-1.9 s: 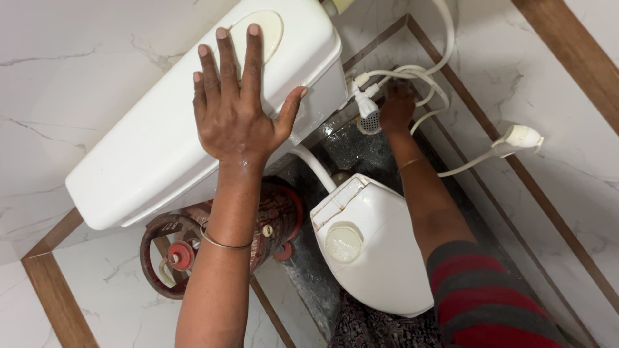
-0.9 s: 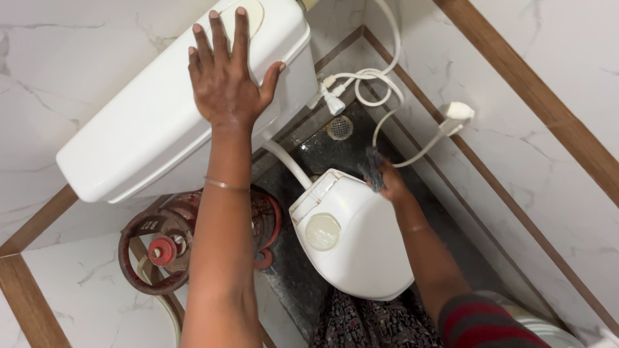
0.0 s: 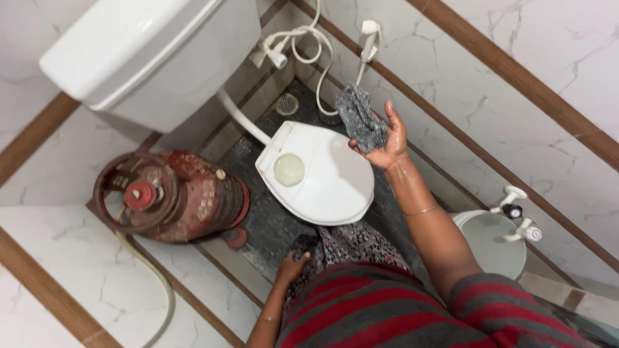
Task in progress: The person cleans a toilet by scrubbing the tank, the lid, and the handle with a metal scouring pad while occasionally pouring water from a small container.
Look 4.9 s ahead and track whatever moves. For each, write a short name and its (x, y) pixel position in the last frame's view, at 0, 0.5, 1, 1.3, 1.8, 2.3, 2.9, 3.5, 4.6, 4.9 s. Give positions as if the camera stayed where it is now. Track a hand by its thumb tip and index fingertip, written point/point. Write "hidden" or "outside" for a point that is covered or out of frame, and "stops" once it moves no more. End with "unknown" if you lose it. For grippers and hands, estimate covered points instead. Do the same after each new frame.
grey metal scouring pad: (362, 119) (385, 134) (413, 89) (409, 69) (384, 93) (388, 85) (398, 100) (390, 108) outside outside
small round translucent plastic container: (289, 169) (289, 169) (289, 169) (289, 169) (289, 169) (289, 169) (298, 164) (309, 165) outside outside
left hand: (311, 252)/(296, 248) (342, 240)/(319, 232) (376, 227)/(375, 213) (396, 225)/(397, 217) (371, 186)/(373, 179) (317, 185)/(315, 177) (313, 175)/(308, 169) (319, 182)/(320, 173) (217, 6)/outside outside
right hand: (391, 101)/(359, 104) (403, 129)/(380, 120) (441, 75)/(415, 72) (419, 58)/(396, 51) (386, 88)/(384, 86) (386, 81)/(375, 81) (388, 92)/(385, 95) (386, 104)/(381, 110) outside outside

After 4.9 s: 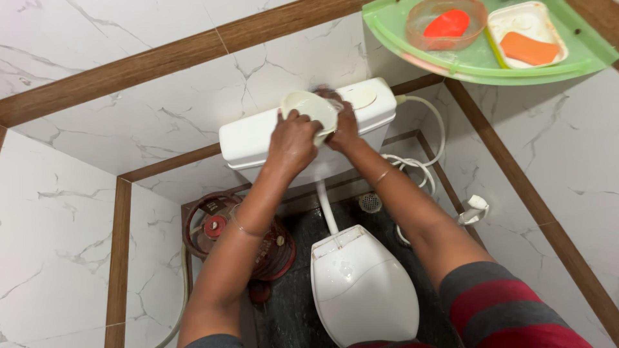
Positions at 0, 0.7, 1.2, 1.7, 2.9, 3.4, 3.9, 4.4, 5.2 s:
grey metal scouring pad: (326, 97) (348, 85) (222, 155) (391, 103) (339, 175) (328, 198) (366, 234) (373, 254) (342, 257)
small round translucent plastic container: (309, 114) (242, 227) (265, 242) (261, 257) (259, 265) (275, 265) (319, 286) (339, 284) (334, 265)
left hand: (309, 142)/(321, 133) (247, 248)/(256, 236) (273, 269)/(280, 255) (271, 287)/(277, 270) (273, 294)/(277, 280) (289, 294)/(293, 281) (325, 312)/(333, 301) (343, 303)/(349, 299) (329, 298)/(324, 285)
right hand: (313, 125)/(314, 100) (334, 95)/(354, 78) (241, 161)/(220, 150) (375, 120)/(390, 104) (346, 165)/(336, 165) (328, 199)/(329, 198) (361, 232)/(358, 231) (373, 257)/(365, 243) (348, 262)/(341, 256)

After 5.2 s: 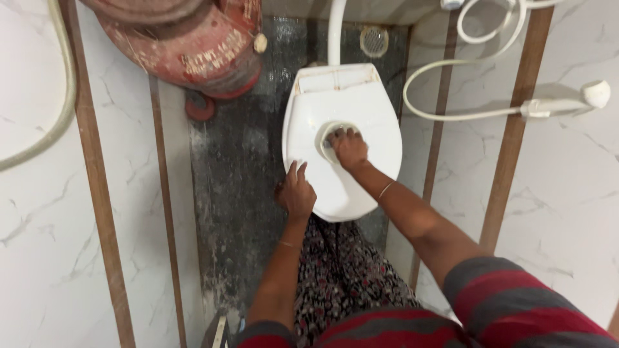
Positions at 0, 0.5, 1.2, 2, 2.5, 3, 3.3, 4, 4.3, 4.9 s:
grey metal scouring pad: (336, 138) (338, 158) (346, 6) (337, 70) (343, 22) outside (343, 26) (353, 56) (369, 85) (366, 74)
left hand: (304, 181)/(303, 164) (313, 135)/(298, 120) (305, 136)/(291, 121) (310, 134)/(295, 118) (310, 133)/(295, 118) (309, 133)/(295, 118) (310, 129)/(294, 115) (307, 131)/(292, 115) stops
right hand: (341, 146)/(334, 135) (348, 162)/(343, 152) (335, 19)/(338, 3) (329, 76)/(351, 56) (333, 27)/(357, 9) outside (332, 25)/(350, 10) (346, 69)/(353, 48) (363, 97)/(376, 67) (369, 79)/(366, 65)

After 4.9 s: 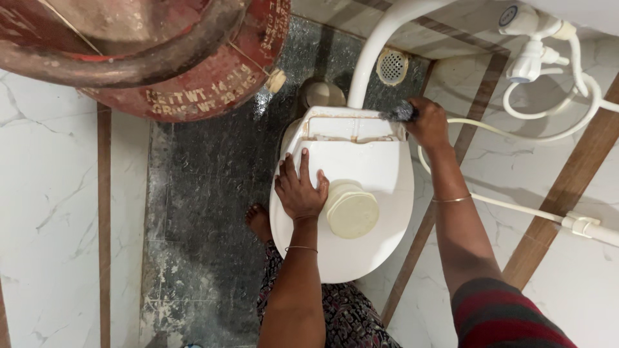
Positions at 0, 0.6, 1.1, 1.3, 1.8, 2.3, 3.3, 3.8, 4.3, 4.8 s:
grey metal scouring pad: (403, 112) (391, 116) (385, 119) (393, 123) (394, 119) (356, 118) (408, 114) (399, 118) (322, 117) (386, 114)
right hand: (405, 118)/(406, 102) (393, 120)/(397, 105) (395, 125)/(391, 106) (400, 127)/(402, 112) (393, 124)/(399, 112) (366, 120)/(363, 108) (413, 119)/(407, 109) (400, 116)/(404, 113) (345, 122)/(337, 110) (393, 122)/(393, 109)

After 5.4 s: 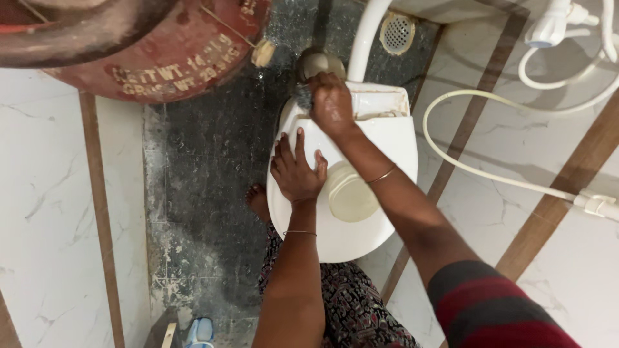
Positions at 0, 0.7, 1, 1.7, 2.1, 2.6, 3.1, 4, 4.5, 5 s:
grey metal scouring pad: (304, 96) (409, 88) (411, 92) (377, 101) (375, 100) (370, 107) (394, 97) (371, 104) (339, 98) (295, 105)
right hand: (317, 94)/(314, 89) (425, 91)/(414, 80) (436, 96)/(414, 76) (366, 114)/(367, 105) (367, 108)/(393, 69) (380, 112)/(378, 95) (399, 96)/(398, 78) (377, 105)/(374, 92) (348, 104)/(345, 87) (299, 95)/(296, 97)

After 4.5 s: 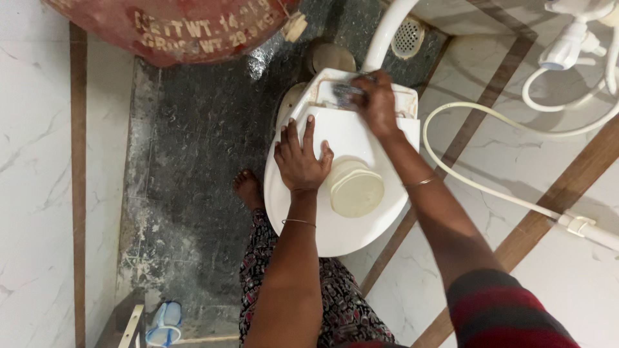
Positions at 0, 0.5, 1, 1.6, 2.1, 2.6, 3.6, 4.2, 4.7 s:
grey metal scouring pad: (346, 93) (308, 93) (308, 99) (315, 88) (312, 91) (308, 105) (327, 76) (330, 92) (325, 95)
right hand: (354, 100)/(354, 83) (317, 82)/(306, 86) (317, 84)/(310, 85) (311, 67)/(317, 76) (308, 72)/(317, 81) (308, 88)/(310, 89) (325, 103)/(322, 74) (338, 97)/(324, 86) (333, 99)/(322, 87)

